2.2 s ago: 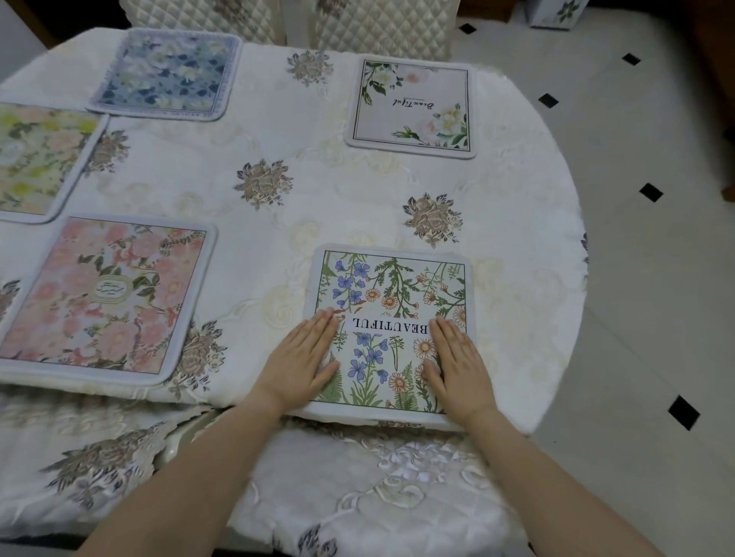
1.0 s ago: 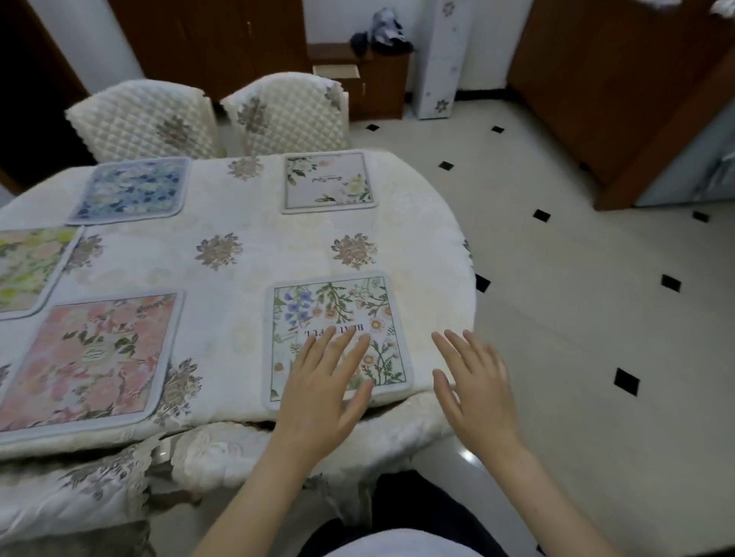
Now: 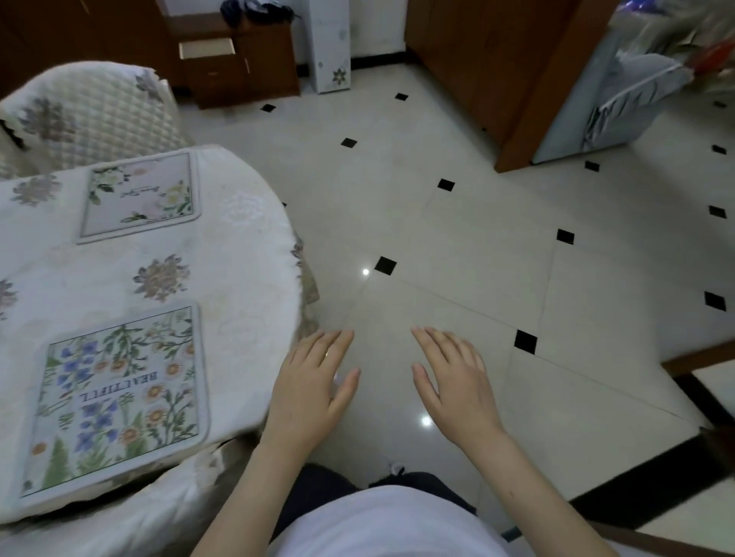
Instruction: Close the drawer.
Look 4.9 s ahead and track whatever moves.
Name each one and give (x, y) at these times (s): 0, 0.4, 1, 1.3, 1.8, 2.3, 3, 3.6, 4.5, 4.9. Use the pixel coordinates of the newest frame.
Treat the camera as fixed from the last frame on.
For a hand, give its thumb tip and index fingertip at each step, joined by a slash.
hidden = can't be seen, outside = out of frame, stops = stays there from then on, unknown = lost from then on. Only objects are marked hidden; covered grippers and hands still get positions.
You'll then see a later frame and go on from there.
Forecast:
left hand: (354, 363)/(349, 334) (367, 286)/(360, 269) (330, 135)/(323, 128) (346, 111)/(338, 111) (342, 38)/(332, 40) (297, 22)/(291, 28) outside outside outside outside
right hand: (419, 363)/(418, 330) (437, 294)/(434, 272) (396, 138)/(395, 130) (398, 105)/(396, 102) (383, 38)/(377, 38) (328, 18)/(325, 21) outside outside outside outside

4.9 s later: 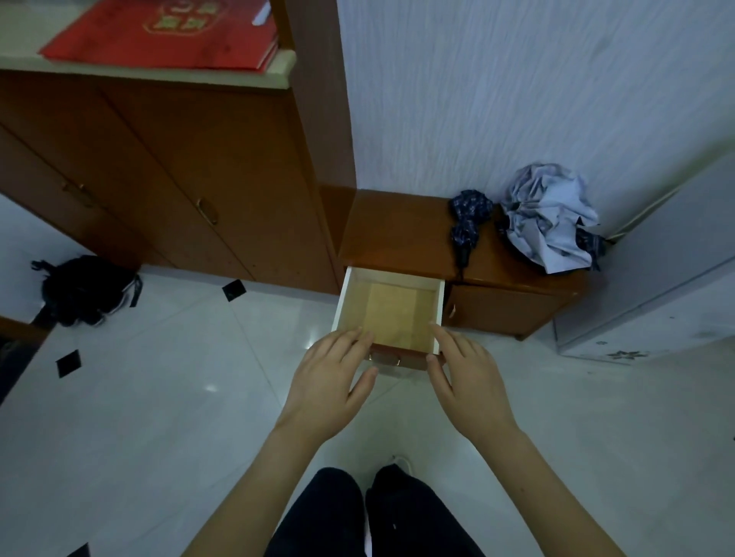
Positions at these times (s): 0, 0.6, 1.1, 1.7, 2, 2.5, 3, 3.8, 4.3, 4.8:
left hand: (372, 365)/(370, 336) (351, 312)/(356, 296) (368, 337)/(370, 322) (371, 352)/(368, 338) (373, 349)/(364, 345) (376, 334)/(368, 328) (383, 303)/(378, 275) (382, 299)/(382, 261) (381, 284)/(380, 261) (379, 279)/(379, 261)
right hand: (431, 353)/(430, 326) (404, 314)/(412, 299) (386, 333)/(390, 320) (385, 354)/(393, 340) (387, 355)/(395, 349) (390, 339)/(398, 333) (391, 324)/(406, 297) (393, 298)/(414, 268) (403, 287)/(416, 262) (409, 283)/(418, 264)

